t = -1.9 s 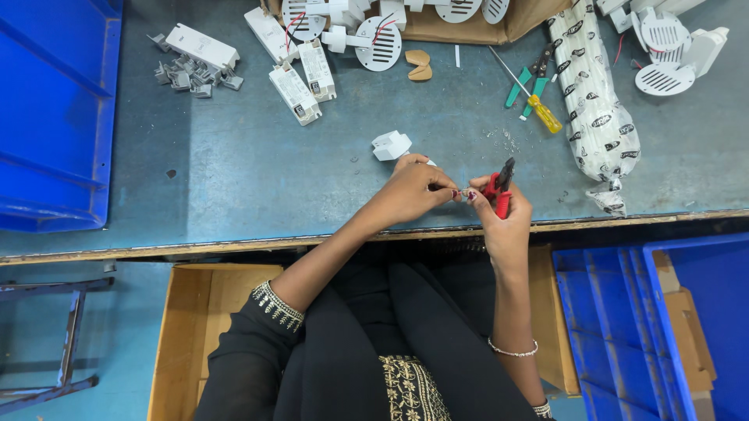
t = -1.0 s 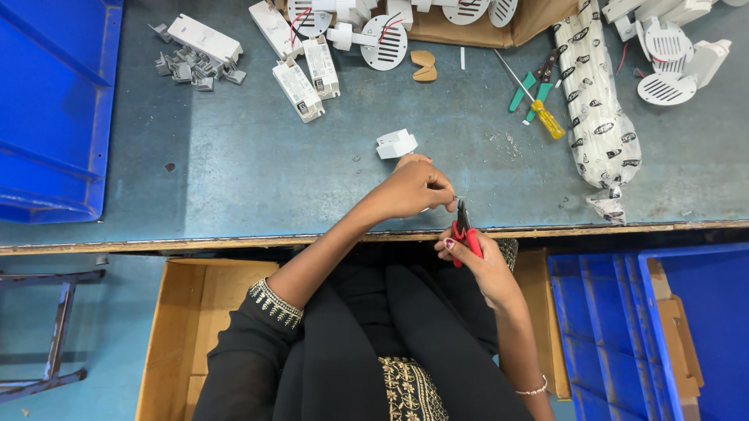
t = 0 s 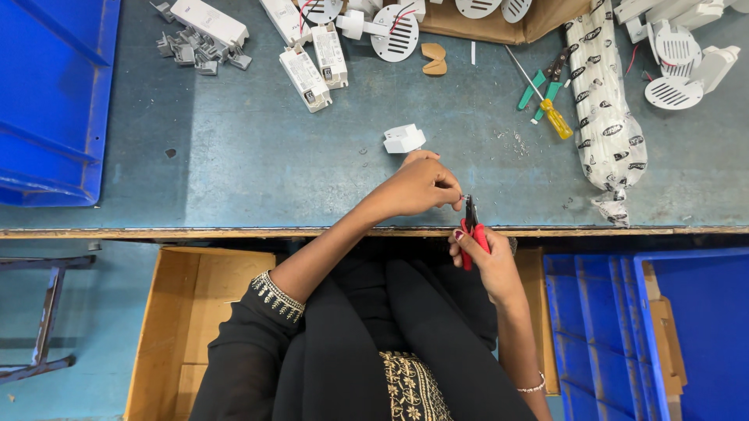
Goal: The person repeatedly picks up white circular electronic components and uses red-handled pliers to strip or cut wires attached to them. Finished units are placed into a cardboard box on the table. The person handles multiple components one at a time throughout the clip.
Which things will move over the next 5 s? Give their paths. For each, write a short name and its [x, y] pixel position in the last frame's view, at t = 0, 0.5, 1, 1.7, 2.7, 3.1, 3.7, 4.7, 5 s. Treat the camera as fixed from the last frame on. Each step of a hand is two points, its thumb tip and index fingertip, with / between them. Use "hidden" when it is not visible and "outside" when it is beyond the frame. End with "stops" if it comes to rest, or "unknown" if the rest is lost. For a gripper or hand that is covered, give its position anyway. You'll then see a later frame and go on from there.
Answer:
red-handled pliers: [473, 230] [501, 218] [539, 174] [531, 173] [744, 47] [740, 75] [747, 67] [734, 77] [740, 74]
white circular wired component: [408, 145] [405, 145] [374, 85] hidden hidden hidden hidden hidden hidden
bunch of white circular components: [672, 33] [672, 33] [672, 33] [672, 33] [672, 33] [684, 10] [677, 29] [665, 41] [661, 43]
left hand: [455, 194]/[451, 209] [452, 190]/[451, 205] [384, 8]/[390, 30] [476, 50]/[491, 42] [528, 95]/[536, 93] [699, 11]/outside [700, 25]/outside [690, 41]/[699, 3] [695, 26]/[696, 6]
right hand: [459, 234]/[453, 240] [485, 218]/[480, 227] [516, 169]/[518, 161] [513, 168]/[514, 160] [709, 61]/[742, 52] [720, 68]/outside [727, 65]/outside [720, 72]/[748, 67] [724, 72]/outside

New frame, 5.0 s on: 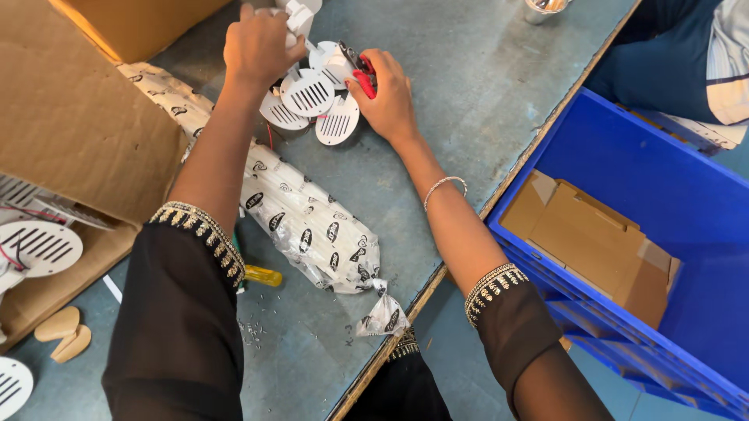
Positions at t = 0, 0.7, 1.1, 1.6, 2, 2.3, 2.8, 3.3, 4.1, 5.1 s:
red-handled pliers: [362, 72] [363, 75] [344, 79] [370, 97] [377, 172] outside outside outside outside outside
white circular wired component: [338, 111] [333, 115] [314, 114] [339, 132] [328, 207] outside outside outside outside outside
bunch of white circular components: [297, 72] [268, 98] [90, 372] outside outside outside stops
white circular wired component: hidden hidden [184, 332] outside outside outside stops
left hand: [301, 40]/[282, 26] [270, 55]/[250, 50] [74, 368]/[12, 361] outside outside outside outside outside outside outside
right hand: [349, 82]/[362, 61] [347, 85]/[362, 60] [328, 88]/[342, 65] [350, 110]/[371, 93] [352, 189]/[350, 179] outside outside outside outside outside

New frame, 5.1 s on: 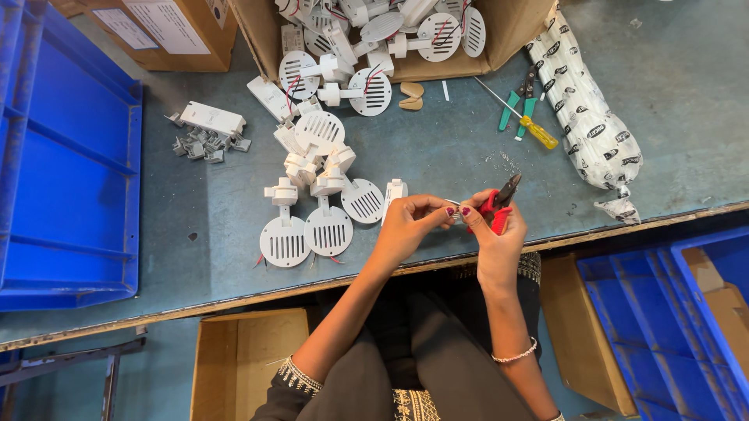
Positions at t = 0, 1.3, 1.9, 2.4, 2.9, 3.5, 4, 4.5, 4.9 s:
red-handled pliers: [499, 205] [487, 207] [482, 228] [482, 245] [482, 244] [483, 246] [485, 245] [519, 226] [530, 197]
white circular wired component: [426, 202] [428, 201] [428, 202] [428, 203] [427, 200] [426, 202] [427, 205] [429, 209] [402, 172]
left hand: [447, 211]/[454, 209] [447, 211]/[453, 209] [448, 211]/[451, 211] [451, 217]/[453, 216] [454, 217]/[455, 216] [454, 220]/[454, 218] [455, 223]/[455, 222] [447, 214]/[452, 214] [407, 111]/[410, 115]
right hand: [465, 207]/[476, 198] [469, 211]/[466, 208] [468, 234]/[461, 227] [471, 256]/[463, 253] [471, 253]/[461, 249] [472, 249]/[466, 254] [467, 246]/[474, 262] [502, 226]/[497, 227] [511, 195]/[512, 186]

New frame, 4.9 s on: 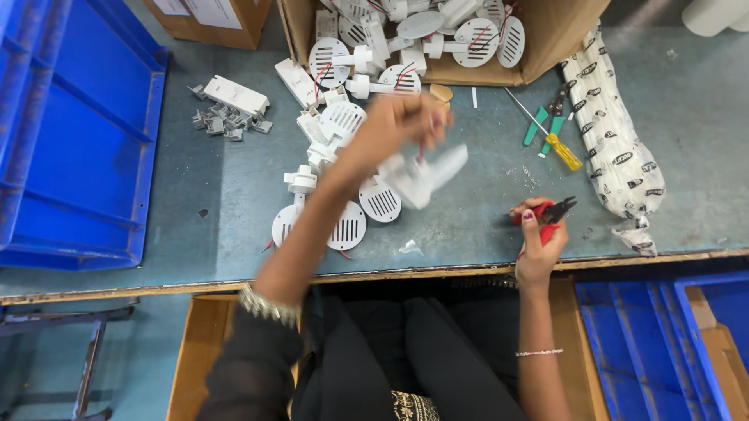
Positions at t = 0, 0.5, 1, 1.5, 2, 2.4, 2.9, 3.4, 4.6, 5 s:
red-handled pliers: [547, 218] [552, 216] [542, 224] [422, 262] [423, 270] [437, 268] [445, 232] [452, 220] [463, 226] [462, 229]
white circular wired component: [345, 220] [345, 220] [345, 220] [345, 220] [346, 217] [342, 210] [359, 221] [361, 223] [381, 222] [380, 223]
right hand: [528, 213]/[530, 204] [535, 210]/[539, 201] [527, 218]/[530, 206] [421, 256]/[408, 249] [417, 268]/[405, 259] [429, 268]/[415, 260] [418, 239]/[420, 232] [429, 219]/[429, 219] [444, 231]/[442, 231] [438, 235]/[440, 234]

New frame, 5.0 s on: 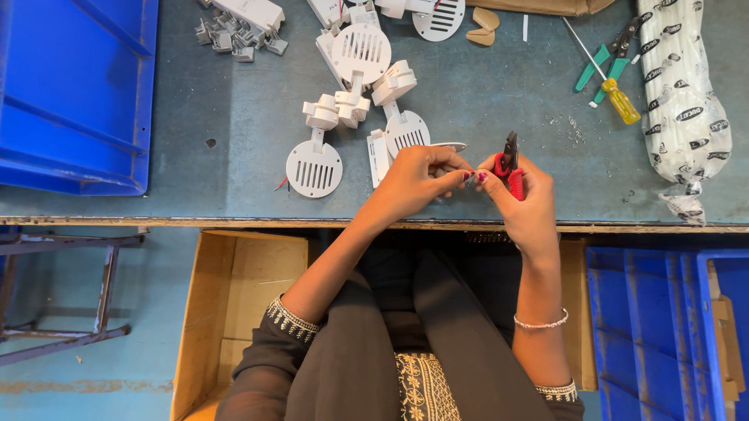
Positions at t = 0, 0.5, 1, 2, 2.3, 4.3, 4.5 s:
red-handled pliers: [509, 168] [509, 171] [491, 215] [487, 214] [488, 217] [607, 163] [607, 163]
white circular wired component: [403, 117] [403, 117] [403, 117] [403, 117] [403, 117] [403, 117] [466, 37]
left hand: [467, 175]/[470, 175] [465, 175]/[468, 178] [464, 179]/[465, 180] [465, 186]/[464, 187] [466, 187]/[465, 188] outside outside
right hand: [480, 173]/[482, 172] [487, 174]/[482, 176] [484, 216]/[468, 217] [480, 212]/[464, 220] [482, 212]/[466, 225] [595, 157]/[594, 143] [593, 156]/[593, 143]

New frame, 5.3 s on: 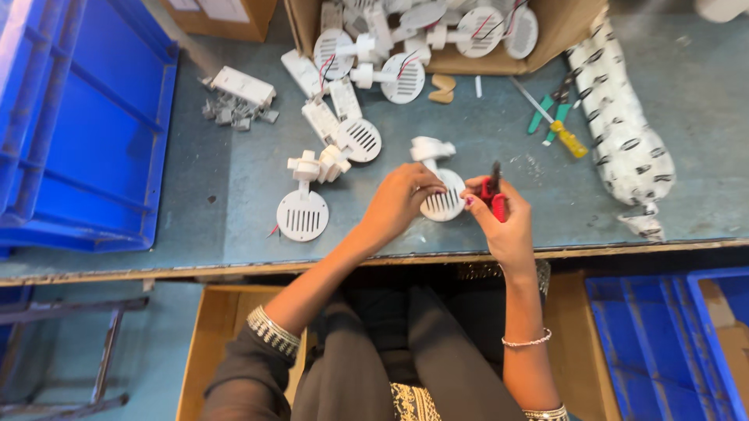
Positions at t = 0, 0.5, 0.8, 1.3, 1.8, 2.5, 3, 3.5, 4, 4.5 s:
red-handled pliers: [494, 194] [508, 214] [511, 217] [510, 221] [485, 261] [488, 257] [489, 258] [497, 259] [509, 251] [560, 239]
white circular wired component: [439, 182] [449, 208] [452, 209] [451, 210] [453, 208] [453, 208] [454, 209] [456, 211] [456, 213] [454, 198]
left hand: [440, 193]/[443, 190] [462, 218]/[466, 213] [465, 219]/[470, 220] [464, 220]/[468, 221] [466, 224]/[468, 223] [466, 225]/[468, 220] [467, 228]/[468, 224] [466, 228]/[468, 226] [463, 226]/[470, 224] [458, 209]/[465, 209]
right hand: [469, 198]/[471, 186] [483, 215]/[486, 204] [487, 218]/[489, 208] [492, 221]/[492, 210] [479, 257]/[465, 266] [479, 253]/[466, 259] [480, 251]/[468, 260] [477, 252]/[482, 272] [518, 242]/[501, 249] [562, 234]/[542, 214]

